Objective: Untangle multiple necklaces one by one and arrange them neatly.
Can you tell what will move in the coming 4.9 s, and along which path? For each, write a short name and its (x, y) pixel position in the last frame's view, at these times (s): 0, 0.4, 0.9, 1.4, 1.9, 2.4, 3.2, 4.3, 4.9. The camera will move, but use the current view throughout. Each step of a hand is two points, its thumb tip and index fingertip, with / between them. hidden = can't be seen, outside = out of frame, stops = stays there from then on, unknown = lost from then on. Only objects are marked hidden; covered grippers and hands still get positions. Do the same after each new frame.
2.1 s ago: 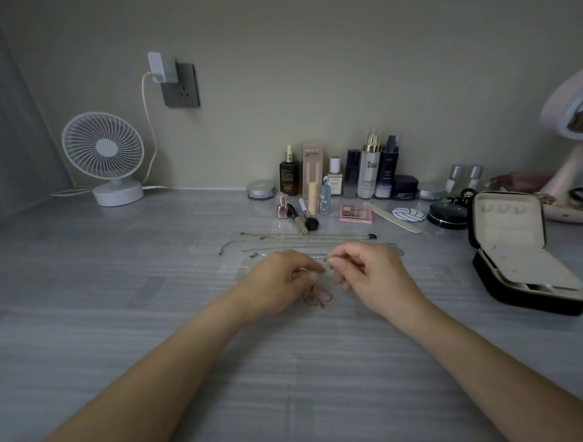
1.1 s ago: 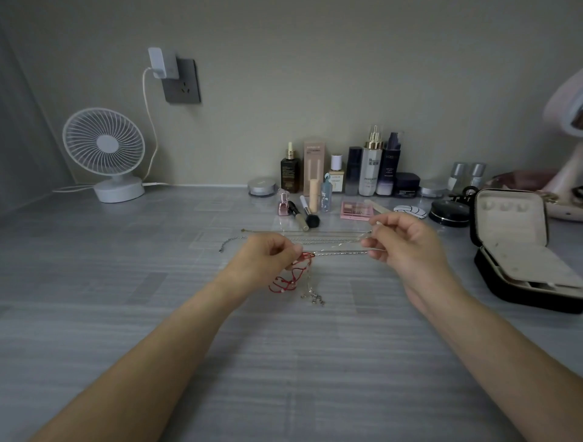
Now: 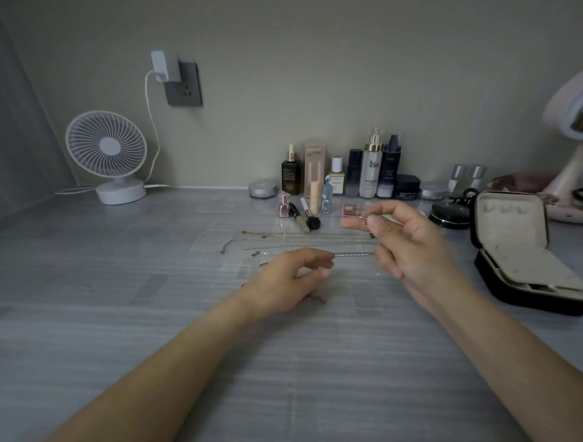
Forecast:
red cord necklace: (289, 284) (288, 287) (278, 278) (278, 289) (288, 296) (289, 298) (280, 293) stops
thin gold necklace with pendant: (349, 232) (336, 226) (357, 261) (346, 262) (329, 267) (327, 270) (346, 281) (323, 277) (324, 279)
thin silver necklace: (317, 299) (312, 300) (299, 293) (295, 286) hidden hidden hidden hidden hidden
left hand: (329, 269)/(337, 256) (311, 235)/(314, 254) (285, 214)/(284, 244) (305, 249)/(312, 261) (324, 268)/(329, 276) (317, 274)/(323, 278) (298, 266)/(306, 270) (298, 265)/(296, 280) (287, 272)/(295, 271)
right hand: (368, 213)/(364, 218) (383, 207)/(379, 208) (403, 200)/(400, 199) (391, 240)/(389, 245) (330, 258)/(322, 255) (333, 262)/(331, 271) (351, 236)/(353, 248) (328, 259)/(327, 269) (332, 258)/(331, 265)

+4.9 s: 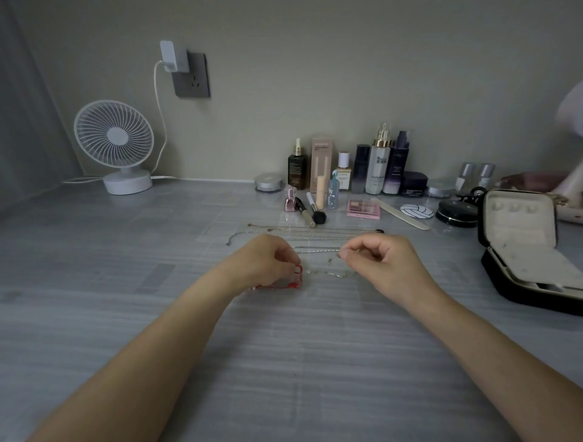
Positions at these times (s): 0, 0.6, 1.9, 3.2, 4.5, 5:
red cord necklace: (286, 283) (299, 289) (284, 286) stops
thin gold necklace with pendant: (330, 272) (321, 273) (350, 274) (355, 254) (362, 196) (336, 250)
left hand: (293, 265)/(301, 264) (315, 269)/(312, 274) (311, 262)/(306, 269) (356, 242)/(362, 237) (300, 198)/(304, 205) (286, 248)/(283, 259)
right hand: (339, 252)/(338, 259) (332, 269)/(327, 271) (386, 262)/(391, 269) (352, 224)/(349, 216) (417, 199)/(420, 197) (391, 247)/(388, 249)

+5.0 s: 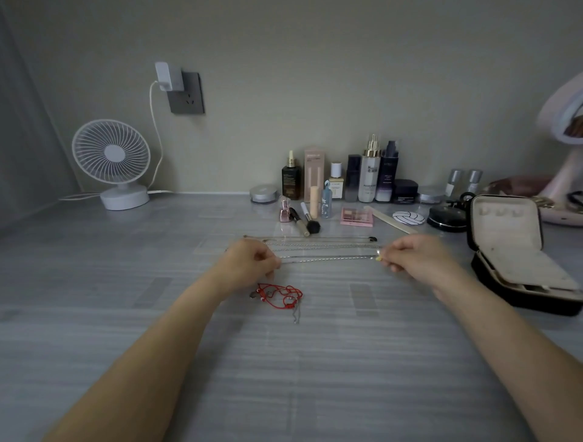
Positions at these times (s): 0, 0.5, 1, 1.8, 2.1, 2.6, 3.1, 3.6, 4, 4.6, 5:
red cord necklace: (279, 295) (279, 295) (279, 295) (279, 295) (288, 299) (286, 289) (298, 293) (279, 289) (285, 297) (285, 297) (296, 300)
thin gold necklace with pendant: (328, 259) (325, 264) (330, 267) (322, 272) stops
thin silver necklace: (296, 313) (296, 313) (296, 313) (296, 313) (296, 313) (296, 313) (296, 313) (301, 303) (296, 297) (321, 297) (318, 298)
left hand: (281, 258)/(277, 269) (276, 259)/(267, 267) (276, 262)/(268, 265) (284, 284)/(281, 275) (293, 288)/(290, 286) (294, 271)/(291, 271) (299, 295)/(296, 293) (282, 261)/(278, 267) (278, 259)/(277, 264) (277, 273)/(277, 273) (290, 278)/(289, 280)
right hand: (382, 254)/(379, 256) (379, 262)/(377, 265) (386, 262)/(385, 264) (368, 257)/(368, 258) (338, 279)/(335, 281) (290, 319)/(292, 306) (313, 291)/(311, 294) (305, 295)/(307, 296) (295, 301)/(304, 296) (327, 279)/(332, 284) (322, 280)/(326, 286)

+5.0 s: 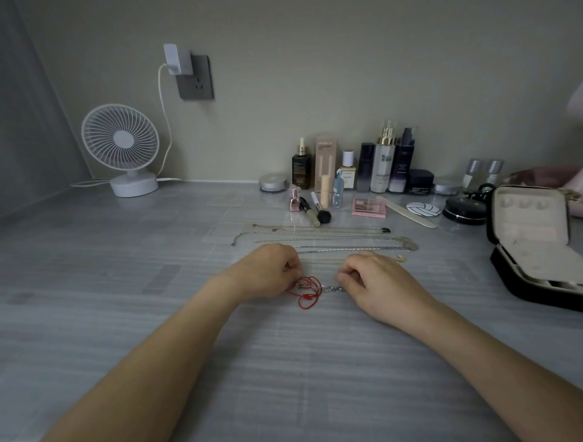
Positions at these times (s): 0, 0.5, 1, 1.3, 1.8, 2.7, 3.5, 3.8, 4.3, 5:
red cord necklace: (306, 291) (300, 281) (312, 274) (314, 270) (307, 280) (322, 292) stops
thin silver necklace: (332, 289) (332, 286) (344, 265) (342, 253) (354, 244) (346, 268) (346, 264) (356, 259) (362, 224) (375, 233)
left hand: (301, 268)/(299, 270) (297, 242)/(298, 251) (312, 256)/(307, 267) (314, 243)/(314, 260) (313, 251)/(310, 248) (339, 260)/(344, 269) (339, 242)/(356, 248) (354, 249)/(356, 261) (336, 224)/(324, 246) (329, 225)/(336, 236)
right hand: (334, 270)/(337, 277) (331, 273)/(336, 277) (341, 248)/(345, 255) (347, 237)/(349, 244) (362, 220)/(363, 227) (346, 266)/(339, 249) (344, 257)/(344, 247) (355, 248)/(352, 239) (388, 224)/(385, 221) (398, 207)/(398, 201)

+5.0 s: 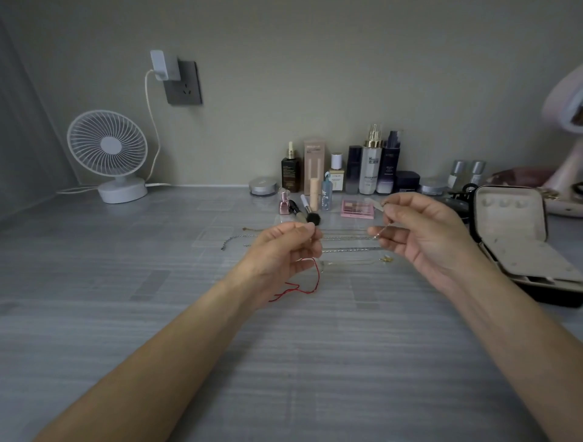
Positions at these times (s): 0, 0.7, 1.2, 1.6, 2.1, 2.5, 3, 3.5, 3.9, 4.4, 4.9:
thin silver necklace: (357, 234) (350, 231) (356, 257) (353, 291) (325, 284) (328, 278) (331, 278) (359, 282) (363, 284) (357, 311) (354, 303)
left hand: (315, 227)/(322, 238) (324, 243)/(328, 250) (340, 272)/(331, 276) (338, 281)/(342, 293) (329, 276)/(325, 287) (323, 262)/(325, 277) (312, 253)/(311, 270) (332, 288)/(332, 284) (315, 259)/(316, 267) (314, 270)/(309, 282) (318, 258)/(313, 281)
right hand: (381, 209)/(381, 203) (380, 211)/(376, 206) (375, 232)/(370, 229) (363, 283)/(362, 276) (321, 292)/(327, 282) (333, 274)/(333, 275) (337, 260)/(340, 266) (345, 244)/(344, 251) (351, 249)/(353, 255) (357, 267)/(360, 273) (361, 263)/(360, 269)

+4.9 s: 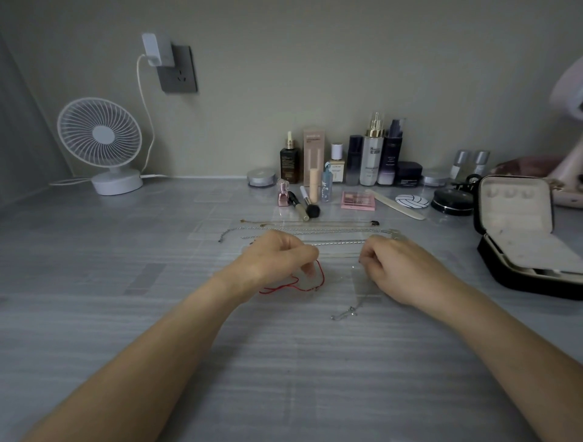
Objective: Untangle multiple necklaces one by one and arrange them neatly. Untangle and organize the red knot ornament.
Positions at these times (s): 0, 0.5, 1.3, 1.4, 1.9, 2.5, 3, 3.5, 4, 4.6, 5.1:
red cord necklace: (295, 284) (295, 284) (295, 284) (295, 284) (295, 284) (295, 284) (295, 284) (295, 284) (291, 266) (368, 205) (385, 149)
thin silver necklace: (355, 296) (355, 294) (350, 192) (353, 190) (369, 217) (381, 283) (378, 277) (346, 285) stops
left hand: (318, 250)/(313, 274) (325, 245)/(323, 257) (320, 205)/(326, 221) (311, 198)/(318, 215) (310, 234)/(313, 239) (320, 286)/(317, 292) (294, 278)/(295, 280) (263, 268)/(257, 269) (266, 262)/(265, 260) (338, 165)/(339, 168) (319, 183)/(330, 187)
right hand: (363, 256)/(362, 261) (351, 248)/(343, 246) (382, 193)/(384, 191) (392, 188)/(394, 186) (426, 196)/(430, 196) (424, 260)/(427, 254) (423, 251)/(428, 246) (383, 241)/(386, 245) (368, 245)/(365, 244) (340, 196)/(336, 187) (396, 153)/(393, 148)

